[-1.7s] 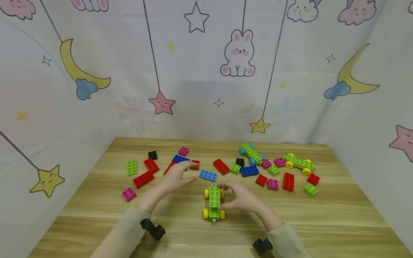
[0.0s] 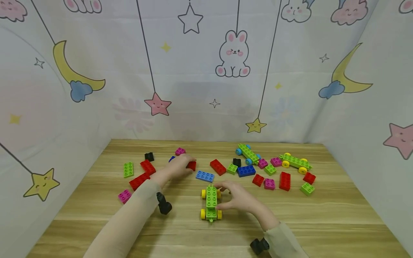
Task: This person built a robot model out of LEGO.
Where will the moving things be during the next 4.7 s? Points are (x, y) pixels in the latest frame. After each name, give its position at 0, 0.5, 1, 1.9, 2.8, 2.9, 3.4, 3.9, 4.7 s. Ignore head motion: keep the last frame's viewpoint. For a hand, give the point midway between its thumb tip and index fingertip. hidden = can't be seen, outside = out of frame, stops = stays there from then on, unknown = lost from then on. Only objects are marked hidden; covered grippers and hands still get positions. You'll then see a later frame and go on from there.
small red square LEGO brick: (192, 166) (192, 165) (194, 163) (202, 171) (212, 186) stops
left hand: (191, 165) (192, 165) (194, 162) (203, 171) (211, 181) (211, 182) (208, 185) stops

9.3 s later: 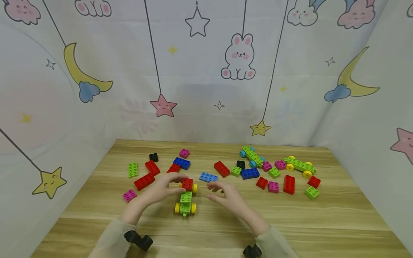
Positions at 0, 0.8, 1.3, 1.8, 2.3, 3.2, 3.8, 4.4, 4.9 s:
green LEGO car with yellow wheels and stacked green bricks: (186, 199) (172, 198) stops
small red square LEGO brick: (187, 184) (173, 182) stops
left hand: (184, 182) (171, 180) (171, 180) (175, 180) stops
right hand: (204, 189) (210, 189) (226, 183) (245, 177) (276, 166) (294, 159) (294, 160) (293, 163) (292, 164)

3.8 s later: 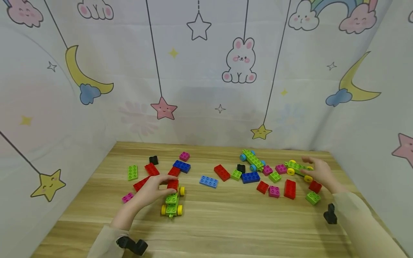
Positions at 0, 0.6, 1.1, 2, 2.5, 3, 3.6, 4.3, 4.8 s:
flat green LEGO car base with yellow wheels: (300, 169) (299, 169) (299, 168) (301, 160) (297, 153) (285, 152) (259, 164) (235, 187) (234, 196)
right hand: (295, 164) (294, 167) (293, 168) (296, 160) (292, 154) (280, 153) (255, 165) (232, 188) (230, 197)

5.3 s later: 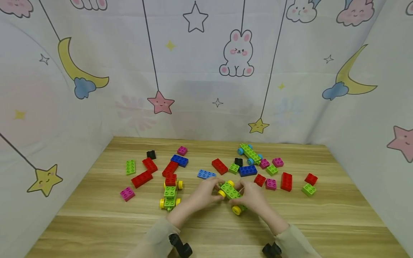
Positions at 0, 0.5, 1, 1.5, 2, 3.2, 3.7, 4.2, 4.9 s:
flat green LEGO car base with yellow wheels: (232, 193) (231, 194) (231, 195) (231, 196) (233, 198) (233, 200) stops
left hand: (221, 189) (220, 189) (220, 190) (221, 189) (222, 186) (225, 195) (226, 197) unknown
right hand: (228, 195) (227, 196) (226, 196) (227, 195) (233, 187) (232, 194) stops

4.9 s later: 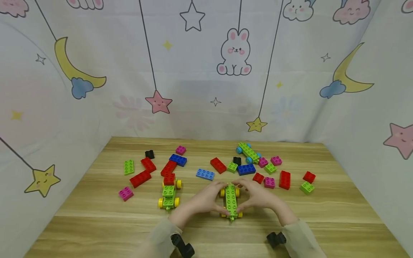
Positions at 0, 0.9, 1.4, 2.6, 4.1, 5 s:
small magenta square LEGO brick: (269, 182) (269, 182) (269, 182) (269, 180) (235, 184) (232, 190)
right hand: (230, 193) (263, 177) (263, 179) (261, 178) (230, 183) (226, 190)

